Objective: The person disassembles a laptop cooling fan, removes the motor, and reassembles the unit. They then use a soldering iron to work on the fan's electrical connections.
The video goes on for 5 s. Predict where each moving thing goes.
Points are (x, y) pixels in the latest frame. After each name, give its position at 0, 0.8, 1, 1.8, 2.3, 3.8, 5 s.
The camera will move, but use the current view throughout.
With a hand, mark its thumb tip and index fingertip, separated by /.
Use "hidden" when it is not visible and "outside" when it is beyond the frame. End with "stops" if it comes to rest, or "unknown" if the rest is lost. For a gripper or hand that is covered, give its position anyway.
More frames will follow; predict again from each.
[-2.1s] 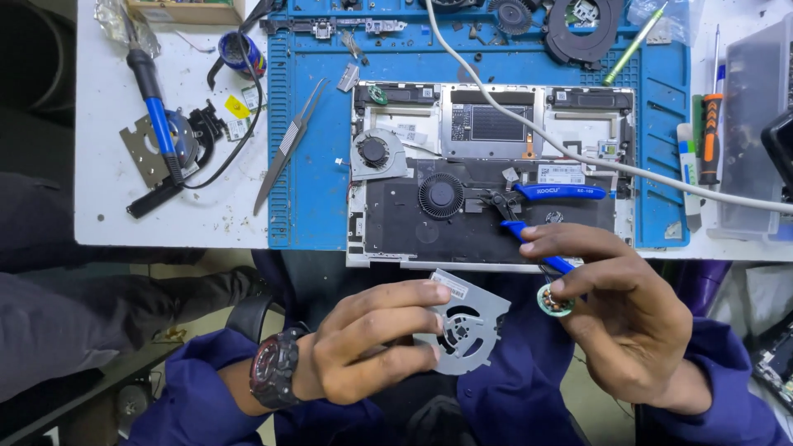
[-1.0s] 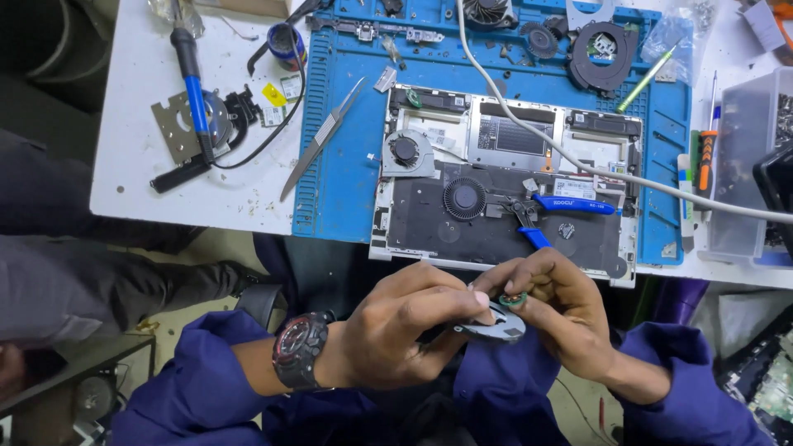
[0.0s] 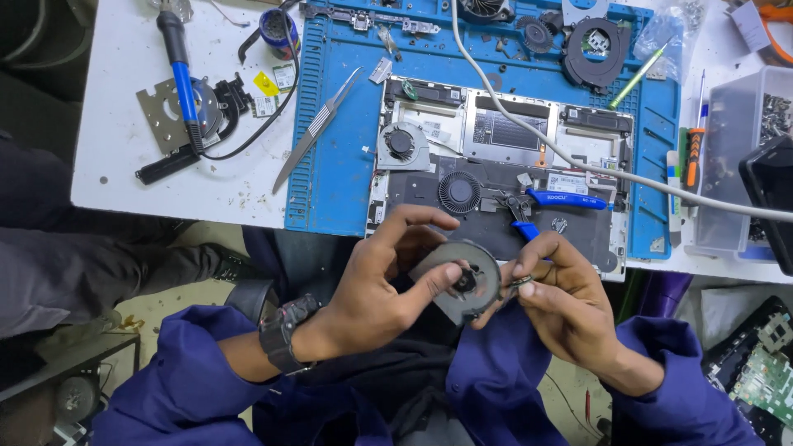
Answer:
gray metal fan housing plate: (461, 280) (463, 293) (462, 317) (464, 334) (473, 277) (462, 252) (477, 316)
round green fan motor board with wires: (522, 282) (537, 313) (528, 349) (531, 373) (578, 278) (564, 271) (585, 285)
left hand: (459, 271)/(456, 230) (463, 271)/(478, 250) (467, 297)/(484, 281) (464, 305)/(463, 298) (455, 262)/(456, 237) (444, 268)/(455, 217) (463, 338)/(457, 348)
right hand: (523, 289)/(523, 276) (543, 312)/(536, 308) (539, 347)/(527, 345) (547, 371)/(535, 371) (581, 281)/(590, 265) (557, 284)/(574, 259) (578, 303)/(597, 275)

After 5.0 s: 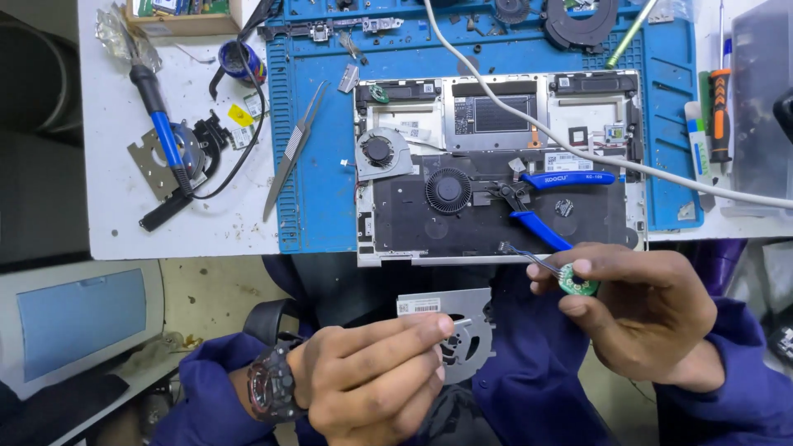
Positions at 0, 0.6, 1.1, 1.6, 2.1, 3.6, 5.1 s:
gray metal fan housing plate: (454, 332) (453, 322) (449, 314) (445, 306) (421, 292) (431, 282) (438, 269)
round green fan motor board with wires: (577, 280) (565, 287) (564, 292) (564, 286) (555, 278) (547, 278) (493, 269)
left hand: (438, 358)/(435, 368) (424, 339)/(419, 340) (425, 331)/(418, 331) (407, 310)/(429, 339) (402, 305)/(416, 306) (429, 291)/(419, 281) (427, 290)/(431, 255)
right hand: (572, 300)/(590, 267) (556, 309)/(576, 275) (558, 313)/(571, 278) (558, 307)/(571, 268) (550, 296)/(565, 264) (545, 298)/(556, 263) (502, 273)/(500, 255)

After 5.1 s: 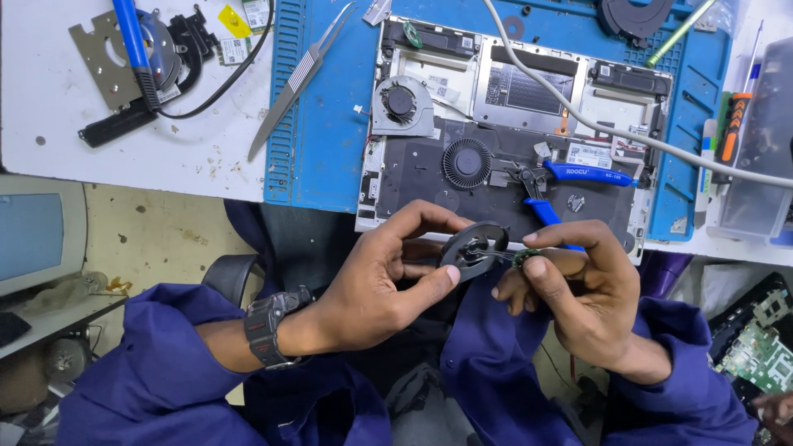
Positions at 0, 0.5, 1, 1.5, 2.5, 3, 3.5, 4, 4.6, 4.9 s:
gray metal fan housing plate: (473, 250) (474, 246) (475, 248) (470, 246) (475, 256) (474, 262) (473, 264) (470, 263) (472, 260) (483, 267)
round green fan motor board with wires: (527, 258) (523, 259) (515, 263) (497, 271) (487, 260) (480, 261) (478, 262) (476, 262) (484, 264) (492, 264)
left hand: (457, 271)/(468, 233) (457, 269)/(465, 229) (458, 268)/(460, 226) (456, 264)/(456, 222) (479, 276)/(475, 221) (477, 271)/(473, 215) (480, 274)/(476, 219) (476, 273)/(472, 226) (474, 273)/(465, 220) (472, 276)/(465, 223)
right hand: (537, 264)/(535, 244) (537, 267)/(538, 247) (520, 281)/(532, 253) (481, 289)/(509, 264) (474, 283)/(492, 261) (496, 270)/(529, 232) (489, 269)/(497, 238) (484, 269)/(492, 239) (497, 278)/(507, 245) (502, 277)/(511, 259)

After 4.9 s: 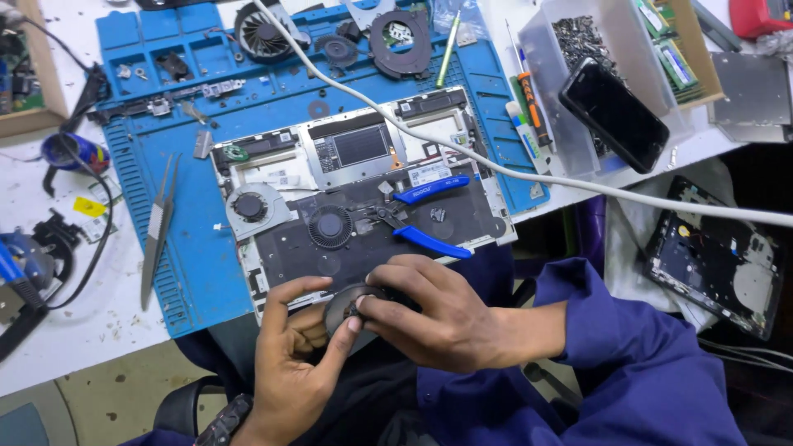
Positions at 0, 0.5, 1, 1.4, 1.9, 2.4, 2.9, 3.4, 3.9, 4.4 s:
gray metal fan housing plate: (353, 315) (346, 319) (249, 289) (244, 289) (291, 360) (322, 382) (354, 373) (338, 373) (340, 349) (345, 360)
round green fan motor board with wires: (361, 308) (353, 314) (251, 279) (248, 282) (298, 360) (340, 385) hidden hidden hidden hidden
left hand: (358, 324)/(331, 283) (344, 320)/(350, 278) (221, 309)/(218, 259) (219, 311)/(211, 262) (283, 388)/(284, 386) (361, 413)/(301, 429) (360, 397)/(366, 394) (349, 397)/(351, 395) (353, 386)/(354, 375) (353, 391)/(358, 388)
right hand: (363, 319)/(363, 301) (372, 315)/(355, 296) (437, 208)/(431, 204) (397, 249)/(400, 197) (402, 253)/(402, 198) (403, 253)/(403, 198) (403, 251)/(398, 199) (415, 233)/(411, 186) (496, 174)/(497, 149) (379, 271)/(378, 271)

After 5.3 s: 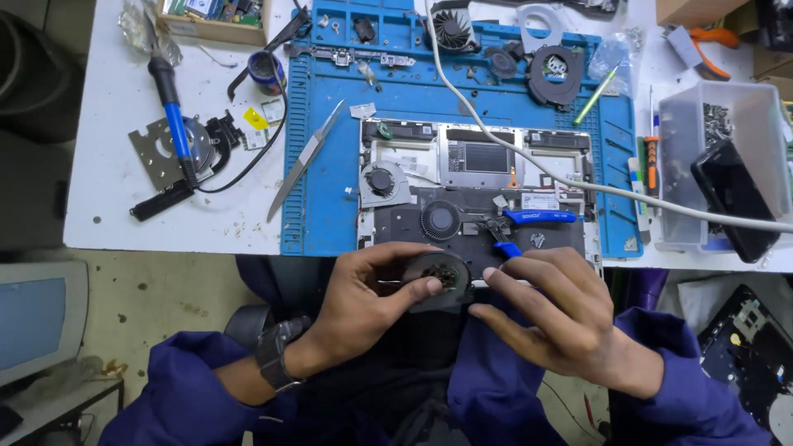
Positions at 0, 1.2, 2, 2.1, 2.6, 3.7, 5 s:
left hand: (442, 285)/(442, 252) (436, 288)/(442, 241) (439, 292)/(434, 233) (439, 294)/(434, 239) (437, 303)/(424, 253) (444, 290)/(441, 276) (445, 282)/(444, 278)
right hand: (471, 304)/(489, 272) (450, 288)/(453, 262) (451, 293)/(463, 254) (451, 290)/(458, 261) (456, 296)/(463, 278) (454, 288)/(454, 272) (456, 283)/(452, 273)

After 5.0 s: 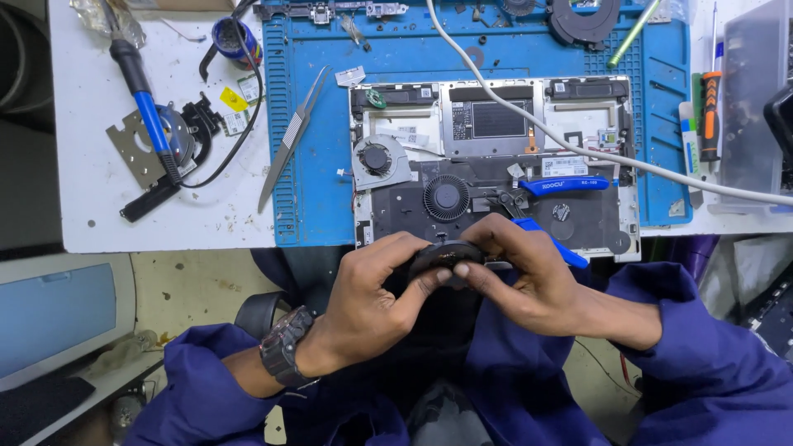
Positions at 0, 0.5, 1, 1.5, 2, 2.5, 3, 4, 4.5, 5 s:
gray metal fan housing plate: (446, 263) (446, 266) (452, 265) (448, 271) (446, 269) (447, 270) (448, 271) (456, 290) (455, 286) (450, 284)
round green fan motor board with wires: (450, 264) (452, 264) (456, 266) (454, 270) (453, 266) (452, 268) (455, 270) (461, 287) stops
left hand: (447, 268)/(445, 264) (443, 269)/(452, 267) (446, 274)/(447, 268) (450, 278)/(444, 277) (449, 277)/(447, 275) (446, 274)/(448, 277) (448, 278)/(449, 275) (452, 297)/(457, 289) (450, 295)/(442, 284) (449, 291)/(444, 280)
right hand: (461, 267)/(456, 256) (467, 259)/(453, 244) (469, 270)/(465, 253) (461, 273)/(460, 257) (463, 267)/(445, 241) (462, 271)/(448, 240) (465, 277)/(449, 243) (480, 280)/(442, 238) (476, 290)/(445, 250) (466, 294)/(463, 269)

